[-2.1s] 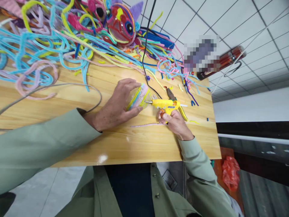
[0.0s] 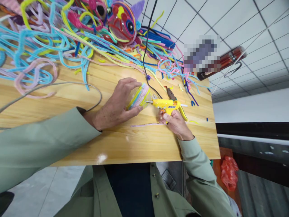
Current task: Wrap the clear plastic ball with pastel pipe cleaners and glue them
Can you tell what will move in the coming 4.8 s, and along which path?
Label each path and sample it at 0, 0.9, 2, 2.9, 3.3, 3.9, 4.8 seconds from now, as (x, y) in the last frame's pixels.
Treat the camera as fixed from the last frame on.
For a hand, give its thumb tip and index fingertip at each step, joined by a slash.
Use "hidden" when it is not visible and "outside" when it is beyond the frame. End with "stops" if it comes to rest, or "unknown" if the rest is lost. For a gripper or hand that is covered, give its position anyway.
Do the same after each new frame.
yellow hot glue gun: (166, 105) (167, 105) (166, 105) (167, 105) (170, 109) (171, 112) (172, 112)

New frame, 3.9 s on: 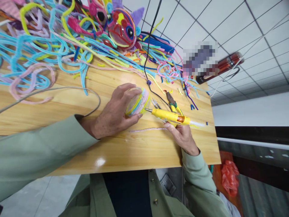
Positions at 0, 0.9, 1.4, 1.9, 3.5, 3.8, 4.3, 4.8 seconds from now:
yellow hot glue gun: (171, 117) (171, 117) (171, 117) (172, 117) (172, 113) (197, 103) (212, 112) (207, 114)
right hand: (163, 123)/(162, 120) (164, 123)/(162, 121) (164, 123)/(162, 121) (164, 123)/(162, 121) (165, 121)/(163, 122) (191, 109)/(181, 109) (212, 110)/(212, 110) (209, 112)/(211, 113)

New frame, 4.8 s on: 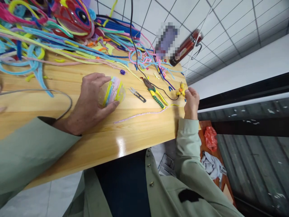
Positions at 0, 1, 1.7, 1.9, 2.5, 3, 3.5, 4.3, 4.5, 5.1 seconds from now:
small black thread snips: (138, 95) (136, 94) (138, 88) (140, 89) (124, 99) stops
right hand: (184, 89)/(185, 90) (139, 94)/(138, 93) (142, 90)/(139, 88) (138, 93)/(137, 90) (127, 104)/(124, 101) (127, 104)/(123, 101) (126, 105)/(124, 102) stops

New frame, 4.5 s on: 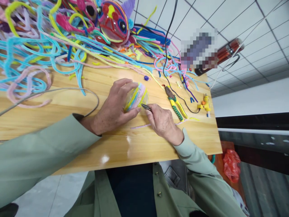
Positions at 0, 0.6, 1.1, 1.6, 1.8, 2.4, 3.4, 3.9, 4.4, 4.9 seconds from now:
small black thread snips: (147, 107) (146, 107) (145, 107) (143, 105) (143, 106) (149, 110) (154, 110) (154, 113) stops
light pink pipe cleaner: (98, 67) (98, 67) (98, 67) (98, 67) (98, 67) (98, 67) (98, 67) (98, 67) (111, 67) (112, 38)
left hand: (138, 108)/(140, 85) (140, 109)/(140, 85) (138, 107)/(140, 86) (139, 105)/(140, 86) (138, 105)/(139, 85) (138, 105)/(137, 84) (134, 103)/(134, 84) (134, 108)/(140, 90) stops
right hand: (146, 112)/(144, 109) (146, 112)/(143, 110) (144, 110)/(143, 109) (139, 107)/(141, 106) (139, 106)/(140, 106) (145, 111)/(145, 110) (154, 105)/(154, 109) (153, 88)/(150, 90) (136, 68)/(136, 70) (138, 45)/(142, 50)

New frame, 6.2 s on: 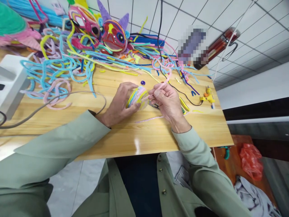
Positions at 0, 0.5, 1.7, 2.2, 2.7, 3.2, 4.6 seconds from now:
small black thread snips: (154, 105) (154, 105) (154, 105) (154, 105) hidden hidden (160, 100)
light pink pipe cleaner: (163, 85) (160, 86) (156, 80) (150, 82) (149, 82) (150, 82) (151, 81)
right hand: (153, 90)/(154, 88) (149, 90)/(153, 88) (147, 90)/(150, 82) (146, 89)/(153, 81) (145, 96)/(145, 95) (142, 95)/(145, 95) (156, 103)/(158, 98)

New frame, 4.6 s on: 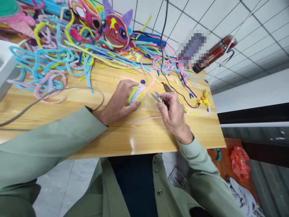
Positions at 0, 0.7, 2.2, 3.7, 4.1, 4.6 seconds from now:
small black thread snips: (160, 99) (151, 103) stops
right hand: (157, 103)/(158, 97) (149, 107)/(150, 103) stops

